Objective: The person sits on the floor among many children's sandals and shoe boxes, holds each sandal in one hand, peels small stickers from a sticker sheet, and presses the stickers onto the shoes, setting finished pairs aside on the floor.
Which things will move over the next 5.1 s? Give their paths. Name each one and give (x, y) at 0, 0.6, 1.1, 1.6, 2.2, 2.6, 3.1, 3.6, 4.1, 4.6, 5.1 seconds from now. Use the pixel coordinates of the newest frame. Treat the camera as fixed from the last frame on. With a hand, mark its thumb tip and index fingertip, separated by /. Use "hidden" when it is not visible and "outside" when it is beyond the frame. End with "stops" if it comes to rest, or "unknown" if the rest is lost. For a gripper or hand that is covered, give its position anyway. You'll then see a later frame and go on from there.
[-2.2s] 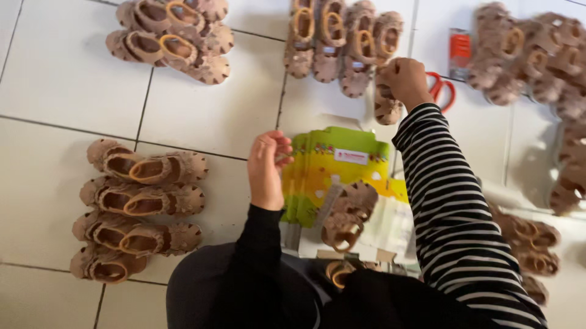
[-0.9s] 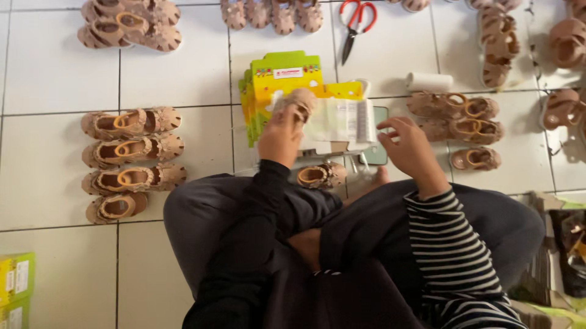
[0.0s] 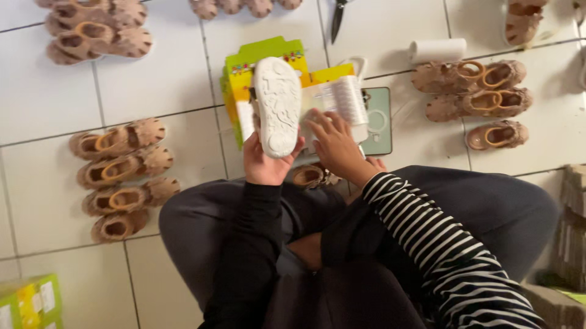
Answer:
tan child's sandal: (277, 106) (286, 100) (299, 103) (305, 105) (306, 106) (306, 106) (304, 109) (301, 109) (304, 108) (217, 89) (140, 88)
left hand: (251, 133)/(275, 113) (274, 125)/(266, 101) (289, 133)/(290, 104) (310, 143)/(288, 112) (310, 146)/(289, 112) (310, 145)/(288, 112) (308, 147)/(287, 116) (303, 147)/(283, 115) (304, 143)/(286, 117) (242, 125)/(211, 104) (151, 126)/(149, 120)
right hand: (318, 143)/(310, 121) (338, 118)/(340, 108) (333, 114)/(343, 103) (336, 118)/(323, 109) (337, 121)/(312, 105) (335, 119)/(312, 103) (330, 115)/(313, 111) (329, 126)/(309, 120) (328, 121)/(316, 115) (260, 148)/(251, 107) (142, 84)/(154, 77)

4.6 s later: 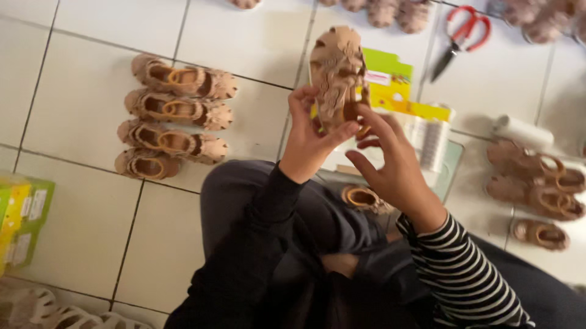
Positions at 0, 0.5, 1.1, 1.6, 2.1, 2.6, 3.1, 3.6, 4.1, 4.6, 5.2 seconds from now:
tan child's sandal: (339, 80) (238, 42) outside outside stops
tan child's sandal: (367, 200) (367, 200) (367, 200) (367, 199) (387, 211) (360, 143) (375, 141) (355, 130) (353, 134) (359, 142) (357, 141)
left hand: (346, 125)/(318, 91) (231, 82)/(228, 74) (219, 76)/(214, 71) (274, 82)/(275, 77) (316, 139)/(323, 143) (370, 160)/(348, 128) (375, 154)/(364, 145) (340, 131)/(338, 109) (331, 120)/(365, 117) (336, 128)/(368, 126) (336, 129)/(368, 126)
right hand: (349, 154)/(363, 112) (240, 37)/(252, 35) (241, 8)/outside (383, 205)/(377, 190) (384, 219)/(390, 208) (401, 190)/(405, 169) (404, 170)/(406, 158) (397, 138)/(406, 122) (408, 140)/(415, 127) (396, 161)/(383, 145) (382, 157)/(378, 149)

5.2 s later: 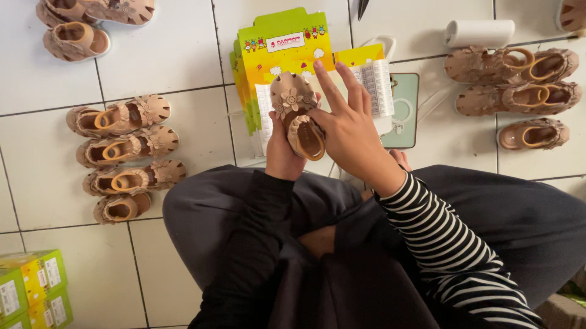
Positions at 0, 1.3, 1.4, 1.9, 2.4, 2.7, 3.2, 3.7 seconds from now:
tan child's sandal: (298, 115) (296, 121) (297, 118) (303, 119) (306, 110) (274, 109) (487, 103) (521, 127)
left hand: (270, 112)/(304, 95) (270, 113)/(299, 100) (270, 113)/(298, 100) (275, 112)/(304, 102) (278, 108)/(302, 90) (252, 116)/(283, 94) (279, 124)/(320, 114) (285, 122)/(316, 117)
right hand: (319, 125)/(313, 118) (317, 129)/(308, 129) (317, 127)/(309, 127) (325, 125)/(317, 123) (322, 124)/(311, 106) (307, 138)/(291, 126) (470, 102)/(473, 97) (507, 117)/(507, 123)

